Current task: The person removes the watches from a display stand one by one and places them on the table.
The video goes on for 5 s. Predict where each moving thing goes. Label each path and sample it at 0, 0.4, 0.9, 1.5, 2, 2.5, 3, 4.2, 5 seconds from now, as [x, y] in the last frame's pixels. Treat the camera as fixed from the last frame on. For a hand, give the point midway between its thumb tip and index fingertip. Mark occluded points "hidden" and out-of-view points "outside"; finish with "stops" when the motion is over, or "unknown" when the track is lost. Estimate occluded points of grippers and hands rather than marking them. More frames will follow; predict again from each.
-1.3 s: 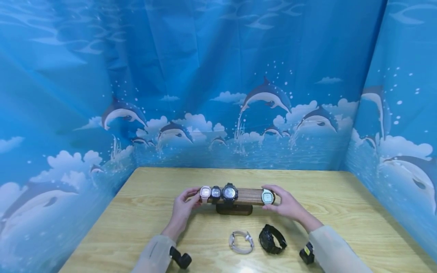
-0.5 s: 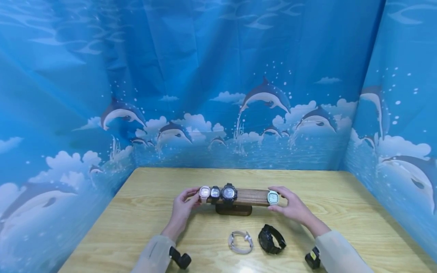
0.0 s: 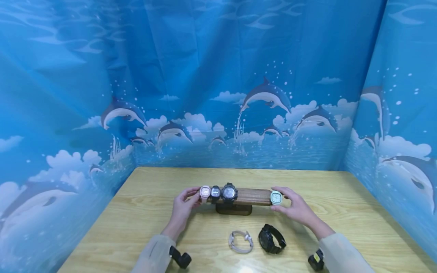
mint green digital watch: [276, 198] [278, 200] [280, 205] [284, 209] [286, 211] [290, 216] [290, 221] [294, 230] [294, 237]
right hand: [271, 198] [273, 201] [276, 205] [280, 210] [282, 211] [286, 216] [285, 223] [292, 231] [291, 238]

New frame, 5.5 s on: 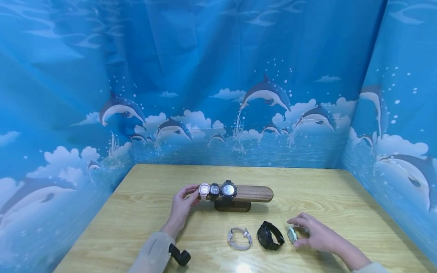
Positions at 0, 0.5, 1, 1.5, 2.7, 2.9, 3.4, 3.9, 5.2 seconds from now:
left hand: [198, 189] [198, 189] [198, 189] [198, 189] [198, 189] [197, 189] [197, 187] [200, 187] [208, 190]
right hand: [290, 234] [288, 226] [285, 215] [283, 208] [270, 190] [268, 190] stops

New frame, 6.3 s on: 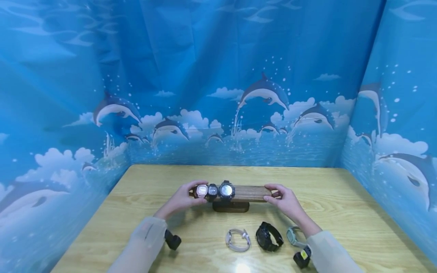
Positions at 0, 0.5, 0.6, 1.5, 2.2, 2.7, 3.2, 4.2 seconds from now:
pale pink digital watch: [202, 190] [201, 191] [200, 191] [199, 191] [198, 191] [196, 190] [193, 190] [185, 193]
left hand: [206, 192] [205, 192] [205, 193] [203, 192] [201, 191] [199, 191] [196, 190] [185, 189]

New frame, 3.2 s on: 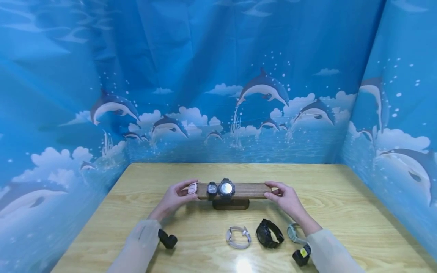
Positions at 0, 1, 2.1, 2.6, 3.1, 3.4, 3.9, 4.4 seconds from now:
pale pink digital watch: [193, 188] [184, 191] [184, 196] [188, 202] [192, 205] [192, 208] [197, 213] [204, 224]
left hand: [196, 188] [184, 188] [184, 192] [188, 199] [194, 203] [195, 206] [200, 210] [207, 220]

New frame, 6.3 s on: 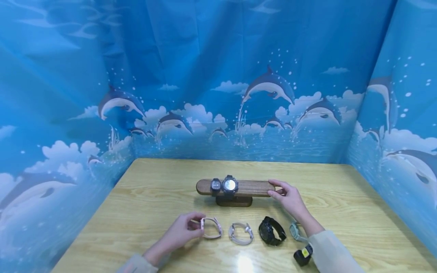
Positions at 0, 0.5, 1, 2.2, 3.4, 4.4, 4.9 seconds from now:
left hand: [204, 225] [204, 228] [202, 223] [196, 194] [210, 186] [218, 186] [220, 187]

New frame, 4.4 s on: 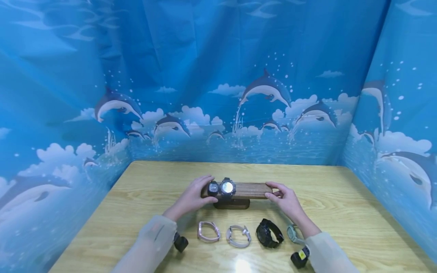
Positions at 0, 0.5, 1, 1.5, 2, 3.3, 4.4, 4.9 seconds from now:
small black digital watch: [213, 188] [213, 188] [214, 188] [212, 188] [208, 188] [201, 188] [196, 188] [193, 188]
left hand: [215, 188] [217, 189] [218, 189] [216, 190] [212, 189] [205, 190] [200, 190] [198, 189]

